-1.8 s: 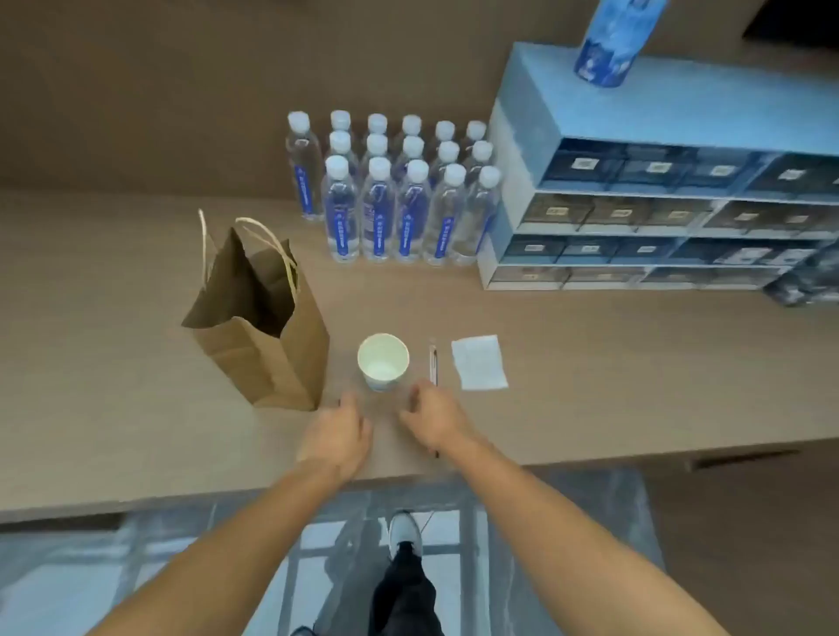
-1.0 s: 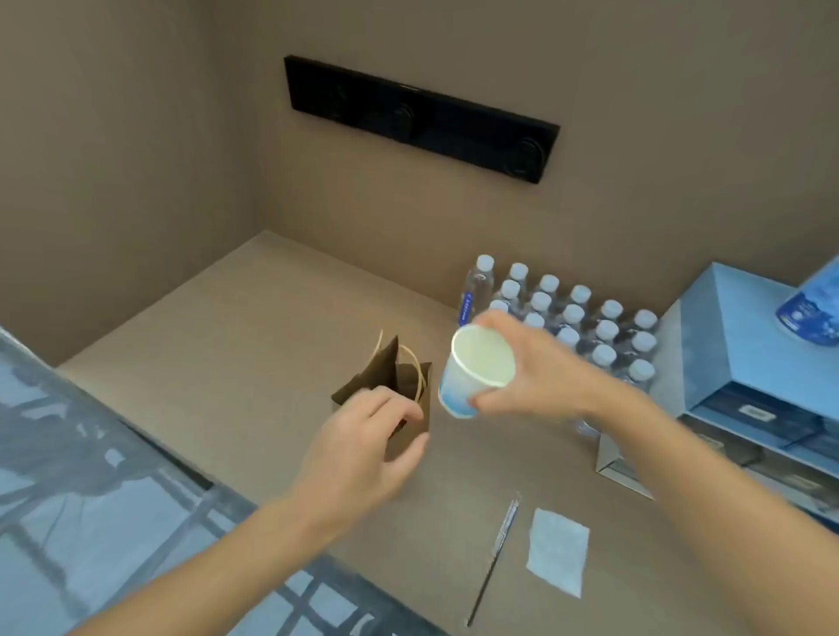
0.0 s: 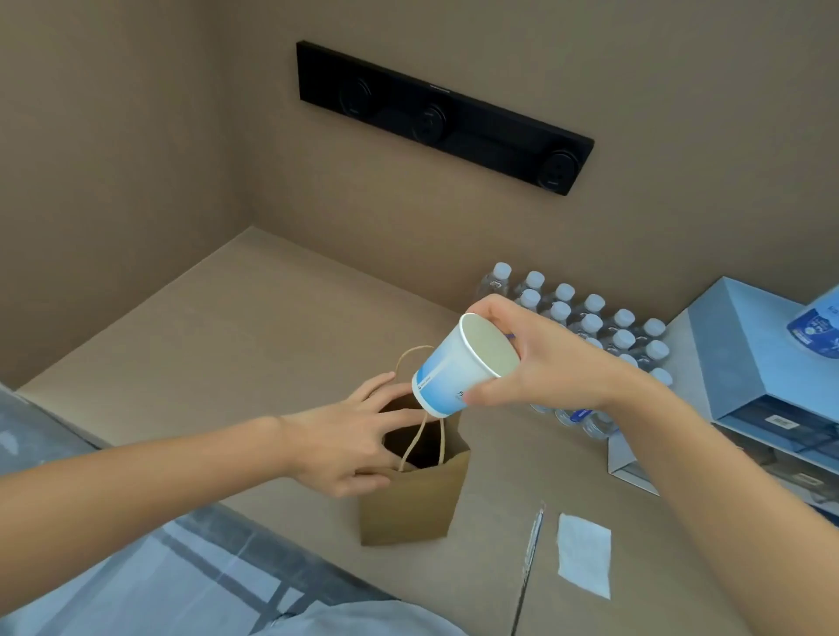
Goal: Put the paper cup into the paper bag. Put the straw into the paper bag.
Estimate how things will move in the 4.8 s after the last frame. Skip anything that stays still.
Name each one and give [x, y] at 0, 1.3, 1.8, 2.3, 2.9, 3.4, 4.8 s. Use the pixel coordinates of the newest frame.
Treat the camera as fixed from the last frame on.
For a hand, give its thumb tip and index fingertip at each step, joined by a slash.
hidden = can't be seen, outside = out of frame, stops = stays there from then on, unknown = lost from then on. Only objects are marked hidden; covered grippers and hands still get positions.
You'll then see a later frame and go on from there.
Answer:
white and blue paper cup: [464, 365] [409, 421] hidden hidden [380, 467] stops
brown paper bag with handles: [414, 479] [403, 467] [423, 438] [410, 444] [400, 455] stops
thin wrapped straw: [527, 570] [527, 570] [527, 570] [527, 570] [523, 570] [490, 559] [369, 432]
left hand: [388, 474]/[398, 471] [391, 465]/[435, 487] [385, 471]/[428, 495] [373, 475]/[417, 495] [326, 444]/[318, 411] [333, 466]/[314, 424] [335, 465]/[313, 423]
right hand: [466, 395]/[462, 336] [411, 444]/[424, 397] [406, 436]/[404, 435] [380, 461]/[385, 463] [517, 535]/[527, 552] [499, 581]/[497, 579] [504, 418]/[503, 401]

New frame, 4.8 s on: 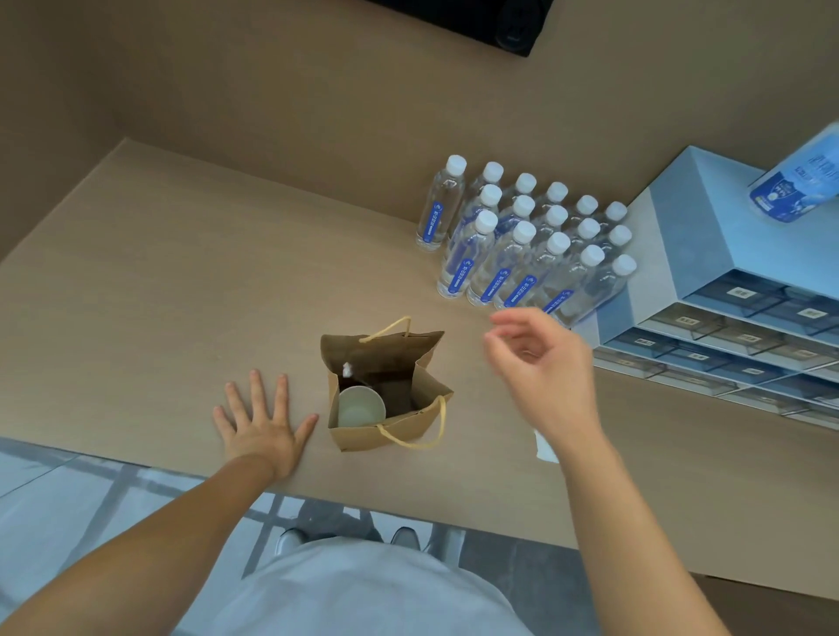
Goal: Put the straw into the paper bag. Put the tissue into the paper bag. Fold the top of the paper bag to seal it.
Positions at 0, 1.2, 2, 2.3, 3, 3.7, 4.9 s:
brown paper bag with handles: [384, 392] [384, 392] [384, 392] [384, 392] [384, 392] [385, 401] [381, 417]
white tissue: [545, 449] [534, 395] [393, 351] [341, 369] hidden hidden hidden
left hand: [309, 409]/[273, 372] [308, 418]/[279, 378] [308, 406]/[270, 372] [309, 404]/[270, 372] [309, 406]/[272, 373] [364, 428]/[366, 379] [376, 391]/[380, 372]
right hand: [489, 339]/[487, 322] [539, 400]/[531, 396] [409, 339]/[420, 360] [385, 360]/[400, 377] [390, 383]/[384, 376] [421, 425]/[407, 388] [373, 391]/[371, 383]

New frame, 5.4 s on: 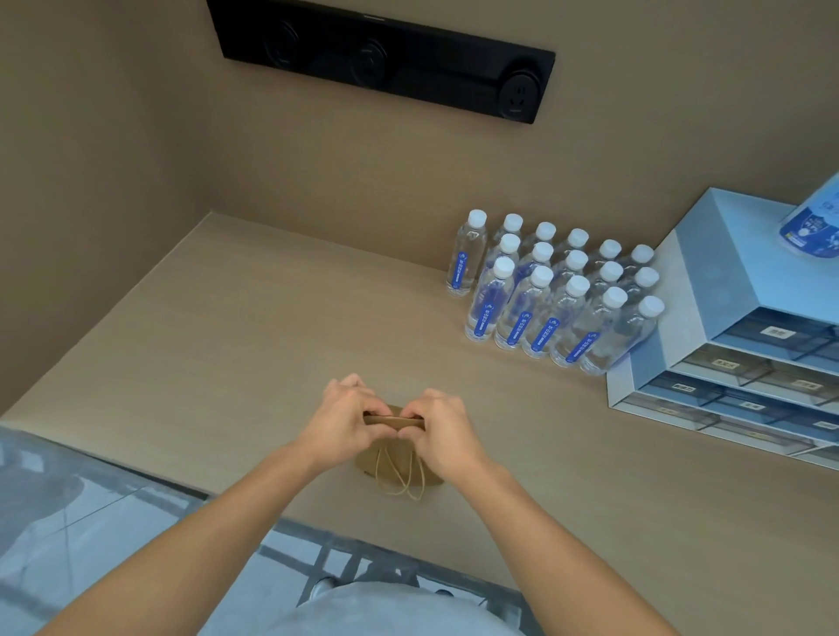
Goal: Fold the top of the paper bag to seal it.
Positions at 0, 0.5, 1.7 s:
brown paper bag with handles: [397, 449] [410, 440] [360, 301]
left hand: [403, 429]/[399, 425] [379, 419]/[379, 393] [355, 278]/[361, 271]
right hand: [400, 428]/[396, 425] [434, 421]/[446, 422] [405, 297]/[400, 296]

